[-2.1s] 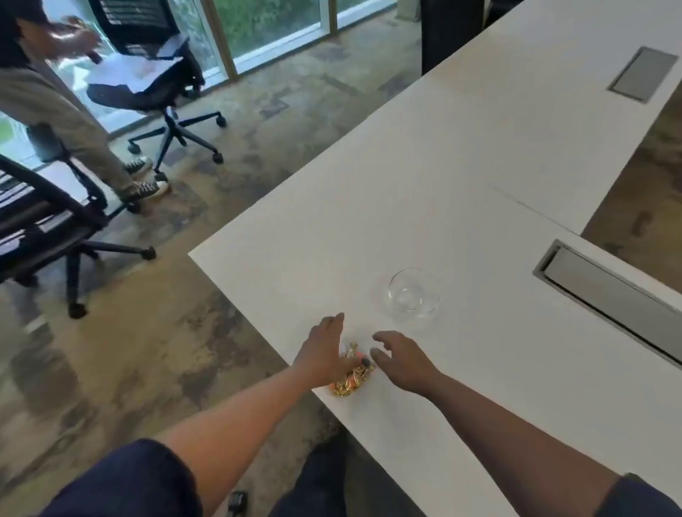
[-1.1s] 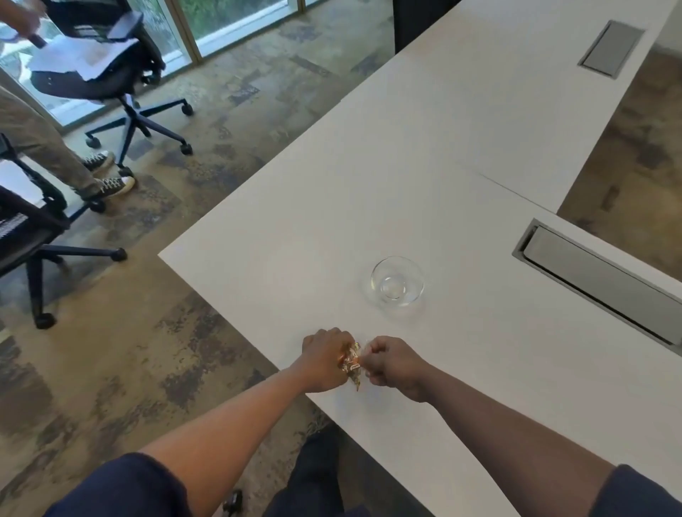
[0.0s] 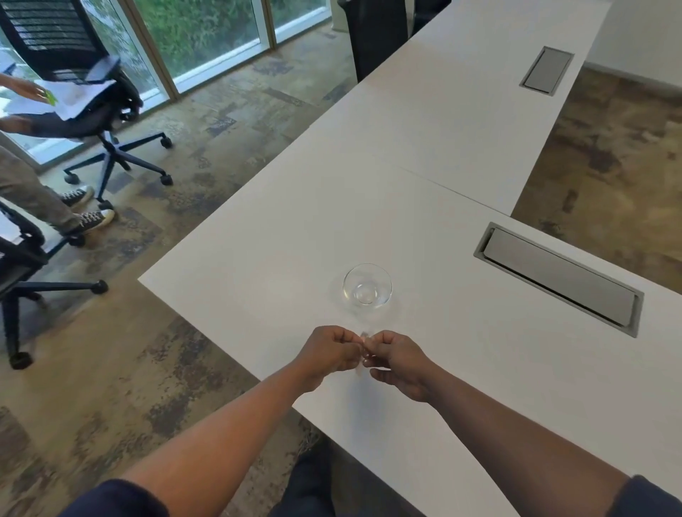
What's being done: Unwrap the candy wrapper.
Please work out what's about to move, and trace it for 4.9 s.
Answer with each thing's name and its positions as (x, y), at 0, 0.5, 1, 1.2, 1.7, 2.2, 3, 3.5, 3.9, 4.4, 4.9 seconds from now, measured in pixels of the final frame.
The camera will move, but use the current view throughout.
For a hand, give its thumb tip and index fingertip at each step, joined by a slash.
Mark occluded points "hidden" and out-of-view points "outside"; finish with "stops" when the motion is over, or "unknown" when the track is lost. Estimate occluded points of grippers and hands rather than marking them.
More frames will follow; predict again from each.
right hand: (364, 342)/(368, 350) (370, 343)/(370, 351) (363, 338)/(369, 353) (368, 337)/(368, 352) (372, 340)/(367, 356) (372, 341)/(371, 357) (379, 333)/(377, 352) (363, 363)/(363, 370) (361, 348)/(360, 364) stops

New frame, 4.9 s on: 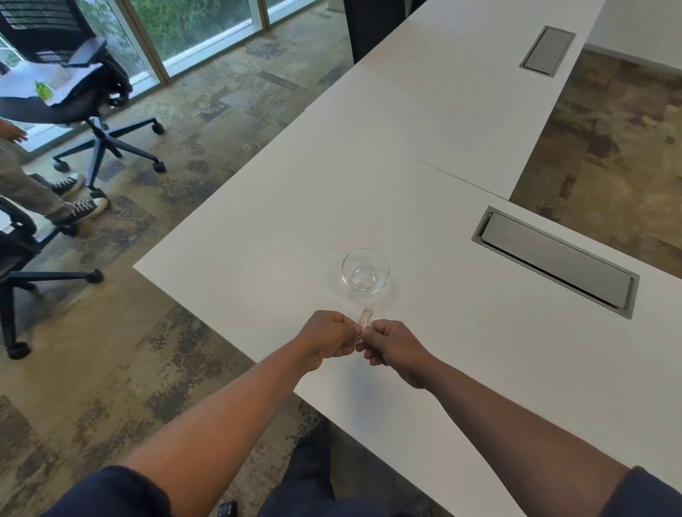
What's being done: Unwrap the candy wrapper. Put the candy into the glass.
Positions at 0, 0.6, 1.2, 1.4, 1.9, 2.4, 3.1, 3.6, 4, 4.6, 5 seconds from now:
clear plastic candy bag: (363, 330) (360, 327) (362, 342) (364, 342) (366, 346) (374, 334) (392, 294) (384, 279) (376, 273) (365, 268) (372, 267)
bunch of orange and gold candies: hidden hidden (363, 336) (364, 342) (366, 347) (371, 335) (393, 293) (402, 278) (390, 267) (364, 274) (365, 273)
left hand: (357, 332)/(357, 336) (356, 330)/(348, 336) (351, 329)/(355, 321) (354, 331)/(360, 334) (347, 331)/(353, 334) (361, 320)/(366, 323) (377, 273)/(381, 278) (348, 270)/(351, 260) (351, 281)/(347, 268) (348, 280)/(347, 267) (355, 283)/(349, 268)
right hand: (363, 334)/(359, 346) (368, 332)/(371, 345) (374, 341)/(376, 355) (370, 344)/(386, 351) (386, 336)/(384, 345) (393, 314)/(383, 329) (408, 277)/(390, 283) (422, 266)/(408, 268) (409, 248)/(396, 250) (380, 234)/(371, 246) (387, 234)/(386, 233)

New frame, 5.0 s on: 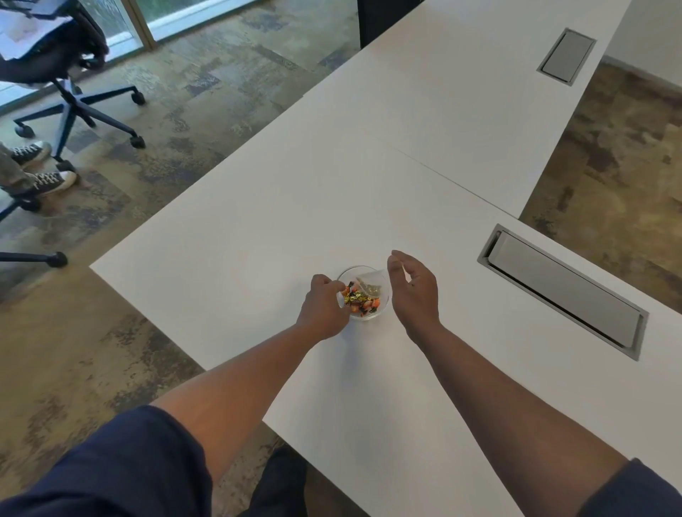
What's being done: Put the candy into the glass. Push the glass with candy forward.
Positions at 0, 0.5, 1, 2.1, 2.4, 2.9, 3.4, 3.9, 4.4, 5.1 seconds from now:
clear plastic candy bag: (369, 289) (377, 294) (344, 346) (313, 361) (318, 367) (327, 369) stops
bunch of orange and gold candies: (362, 300) (362, 300) (362, 300) (362, 300) (362, 300) (362, 300) (361, 295) (417, 301) (549, 381) (525, 404)
small clear glass bowl: (361, 292) (361, 292) (361, 292) (361, 292) (361, 292) (361, 292) (360, 293) (416, 296) (549, 373) (525, 401)
left hand: (348, 308)/(343, 288) (375, 311)/(362, 303) (329, 356)/(317, 348) (302, 362)/(290, 335) (306, 356)/(290, 326) (332, 279)/(329, 262) (335, 275)/(351, 267) (387, 267)/(411, 259) (530, 331)/(555, 333) (511, 367)/(536, 371)
right hand: (392, 259)/(389, 256) (416, 276)/(397, 292) (355, 347)/(363, 345) (320, 371)/(329, 338) (331, 369)/(338, 343) (392, 286)/(389, 274) (385, 278)/(376, 268) (450, 286)/(436, 270) (593, 376)/(578, 350) (554, 405)/(551, 388)

